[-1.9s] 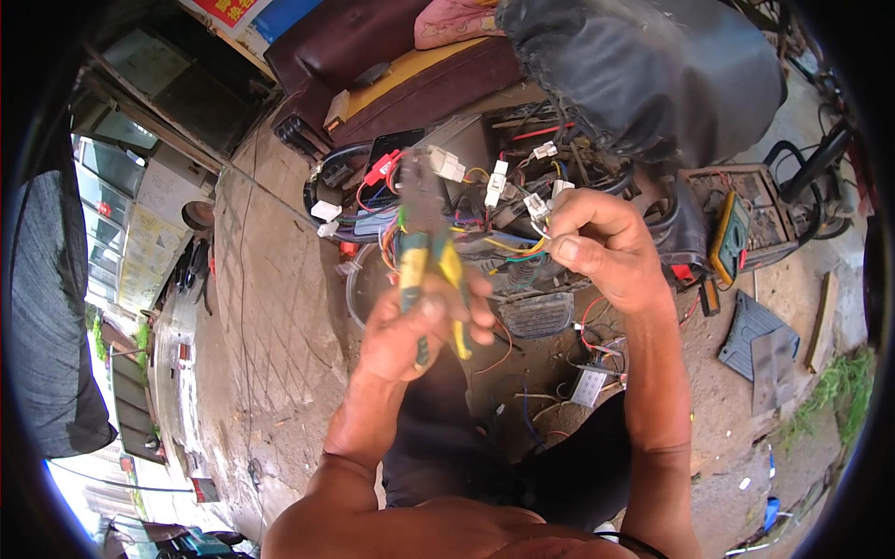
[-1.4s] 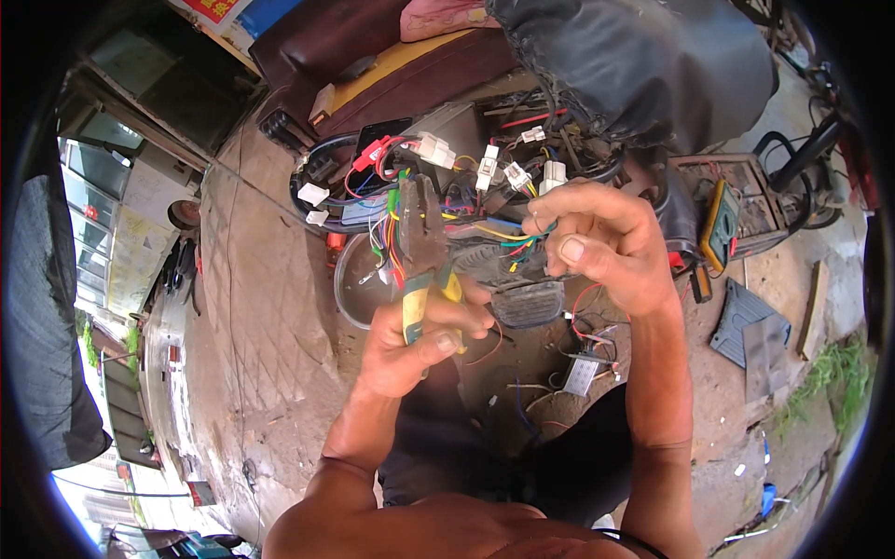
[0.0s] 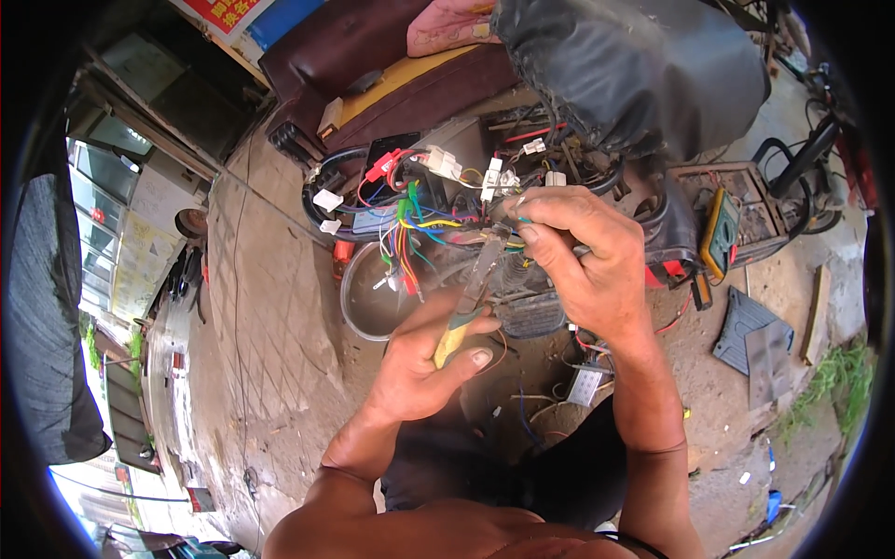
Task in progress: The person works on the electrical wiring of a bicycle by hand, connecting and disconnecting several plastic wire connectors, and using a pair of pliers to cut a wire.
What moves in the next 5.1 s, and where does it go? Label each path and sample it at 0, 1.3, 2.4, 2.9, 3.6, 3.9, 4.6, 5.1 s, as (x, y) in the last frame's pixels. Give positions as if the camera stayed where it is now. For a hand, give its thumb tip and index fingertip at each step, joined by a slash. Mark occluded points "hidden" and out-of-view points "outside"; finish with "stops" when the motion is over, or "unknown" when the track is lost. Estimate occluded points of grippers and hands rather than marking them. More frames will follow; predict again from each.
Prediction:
pliers with yellow-green handles: (466, 305) (475, 274) (474, 273) (483, 270) stops
left hand: (485, 358)/(490, 326) (488, 332)/(489, 315) (482, 339)/(495, 305) (473, 310)/(470, 284) (493, 322)/(491, 316) (498, 331)/(501, 324) (485, 314)/(478, 290) (492, 327)/(488, 319)
right hand: (526, 228)/(525, 206) (520, 245)/(525, 240) (525, 248)/(528, 243) (525, 250)/(536, 247) (526, 239)/(534, 245) (529, 238)/(537, 244) (526, 242)/(533, 243) (526, 241)/(536, 250)

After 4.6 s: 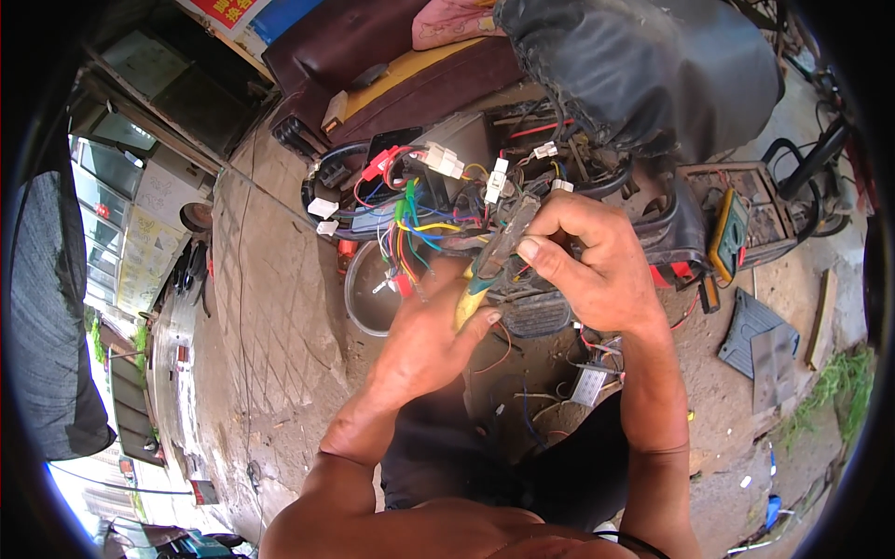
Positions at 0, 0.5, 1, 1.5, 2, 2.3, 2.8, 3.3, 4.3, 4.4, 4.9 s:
pliers with yellow-green handles: (487, 268) (491, 269) (495, 269) (496, 268) (491, 265) (496, 266) (498, 268) (495, 270) (442, 264) (443, 264) (445, 276)
multicolored wire bundle with plastic connectors: (447, 222) (445, 224) (446, 223) (445, 223) (447, 222) (447, 223) (446, 225) (446, 224) (495, 231) stops
left hand: (488, 317)/(481, 291) (494, 330)/(490, 322) (495, 340)/(499, 333) (490, 346)/(501, 338) (493, 316)/(490, 301) (500, 329)/(492, 321) (496, 342)/(497, 342) (494, 343)/(503, 337) (470, 335)/(485, 313) (469, 335)/(485, 313) (470, 348)/(489, 326)
right hand: (529, 244)/(537, 246) (529, 243)/(540, 253) (534, 242)/(545, 252) (534, 243)/(548, 253) (532, 239)/(545, 249) (535, 236)/(547, 247) (539, 242)/(550, 251) (538, 248)/(552, 254) (570, 226)/(570, 223) (568, 228)/(570, 223) (561, 229)/(566, 202)

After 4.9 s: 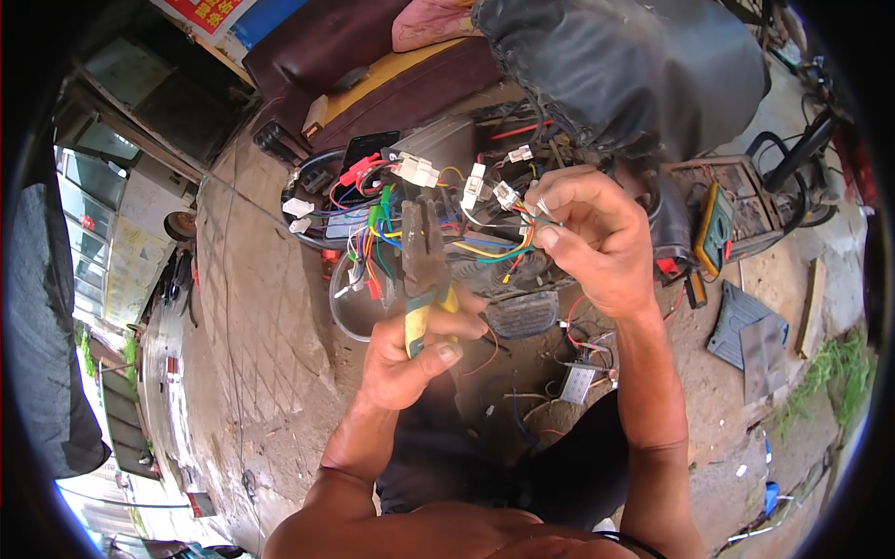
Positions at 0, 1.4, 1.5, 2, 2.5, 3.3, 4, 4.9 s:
pliers with yellow-green handles: (427, 284) (406, 265) (404, 265) (423, 255) (406, 262) (381, 256) (392, 275) (461, 290)
multicolored wire bundle with plastic connectors: (478, 235) (462, 237) (460, 235) (463, 223) (471, 231) (444, 228) (442, 225) (432, 227)
left hand: (454, 356)/(473, 332) (473, 302)/(458, 267) (472, 296)/(453, 262) (489, 281)/(460, 240) (476, 280)/(467, 266) (456, 292)/(448, 279) (452, 322)/(454, 308) (478, 341)/(479, 315)
right hand: (543, 234)/(547, 206) (520, 217)/(521, 200) (524, 214)/(524, 198) (537, 202)/(536, 189) (531, 210)/(533, 201) (509, 273)/(501, 254) (513, 232)/(510, 230) (514, 248)/(523, 245)

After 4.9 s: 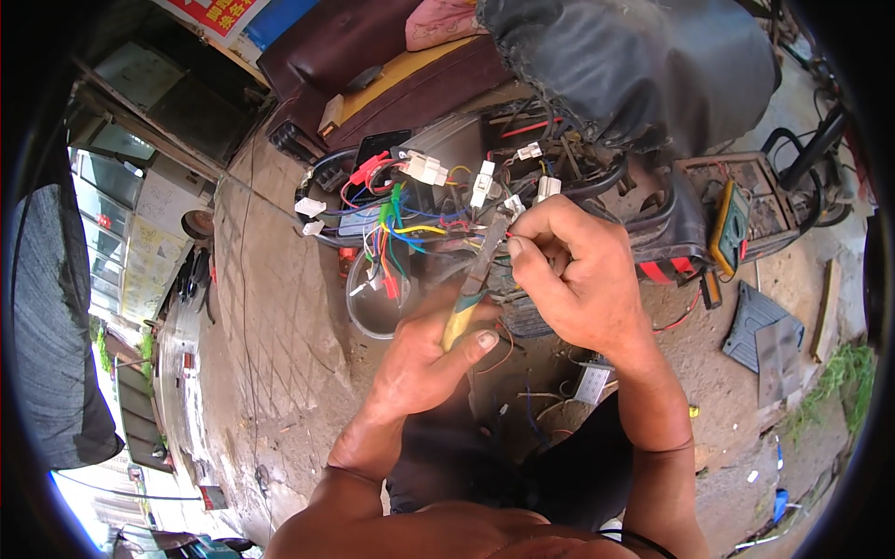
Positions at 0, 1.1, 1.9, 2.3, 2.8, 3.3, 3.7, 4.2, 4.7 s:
pliers with yellow-green handles: (473, 286) (481, 277) (488, 271) (494, 270) (491, 270) (428, 311) (553, 396) (521, 437) hidden
multicolored wire bundle with plastic connectors: (442, 224) (437, 226) (439, 227) (440, 228) (435, 229) (461, 234) (445, 235) (442, 234) (441, 228)
left hand: (489, 338)/(491, 312) (492, 326)/(485, 314) (496, 320)/(493, 306) (501, 331)/(497, 314) (493, 333)/(499, 337) (448, 375)/(464, 363) (532, 415)/(531, 404) (533, 424)/(532, 420) (400, 350)/(399, 332)
right hand: (524, 244)/(532, 242) (523, 245)/(533, 245) (523, 245)/(539, 247) (530, 244)/(540, 246) (535, 246)/(547, 250) (554, 235)/(565, 242) (554, 221)/(550, 213) (549, 222)/(552, 214) (537, 199)/(536, 187)

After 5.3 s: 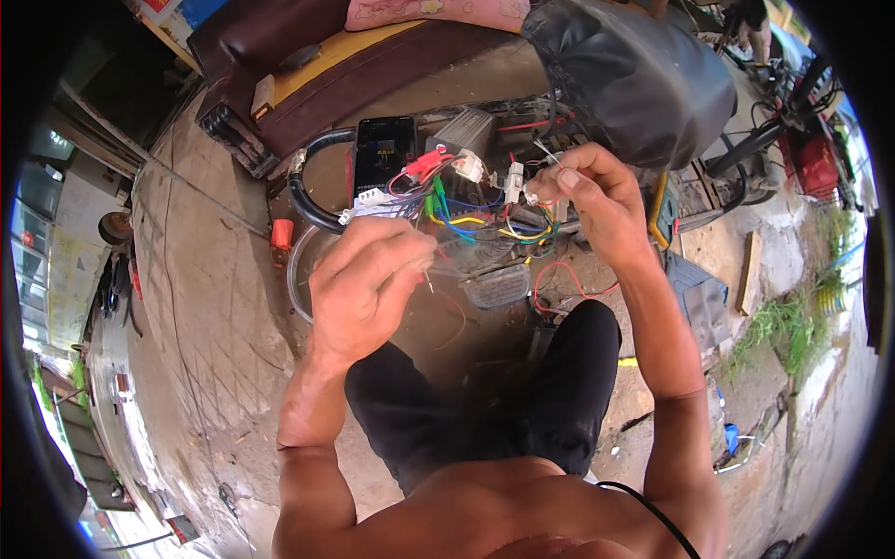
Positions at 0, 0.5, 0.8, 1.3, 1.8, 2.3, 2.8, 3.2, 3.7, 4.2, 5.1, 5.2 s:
multicolored wire bundle with plastic connectors: (475, 214) (486, 220) (490, 224) (472, 229) (459, 236) (461, 241) (451, 241) (450, 239) stops
left hand: (415, 253)/(426, 236) (444, 209)/(456, 198) (447, 211)/(456, 195) (452, 214)/(459, 191) (452, 216)/(441, 160) (453, 220)/(442, 212) (441, 208)/(439, 207) (441, 210)/(439, 207) (437, 209)/(438, 206) (439, 208)/(438, 203) (441, 208)/(437, 198) (438, 215)/(433, 196)
right hand: (563, 174)/(554, 175) (604, 210)/(620, 173) (577, 261)/(577, 244) (512, 208)/(503, 191) (476, 212)/(472, 200) (476, 219)/(471, 207) (456, 224)/(463, 213) (460, 220)/(462, 215) (461, 219)/(462, 213) (461, 212)/(467, 211) (468, 208)/(474, 205) (469, 209)/(473, 206)

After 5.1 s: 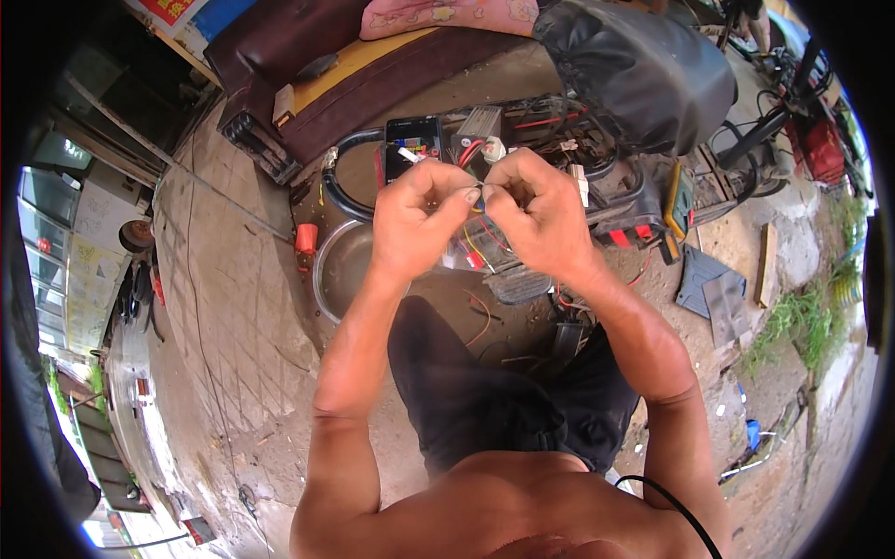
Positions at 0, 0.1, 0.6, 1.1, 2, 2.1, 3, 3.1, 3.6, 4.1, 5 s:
multicolored wire bundle with plastic connectors: (481, 218) (482, 217) (489, 216) (489, 220) (484, 217) (489, 218) (479, 217) (484, 220) (488, 228) (499, 226) (492, 219)
left hand: (469, 194)/(465, 185) (466, 200)/(462, 182) (470, 207)/(463, 176) (470, 193)/(476, 186) (462, 209)/(463, 168) (467, 209)/(480, 168) (445, 206)/(458, 187) (456, 205)/(475, 188) (475, 204)/(473, 203) (476, 213)/(491, 190) (470, 203)/(486, 180)
right hand: (494, 193)/(499, 190) (495, 195)/(499, 192) (498, 190)/(500, 189) (493, 199)/(501, 192) (498, 205)/(500, 201) stops

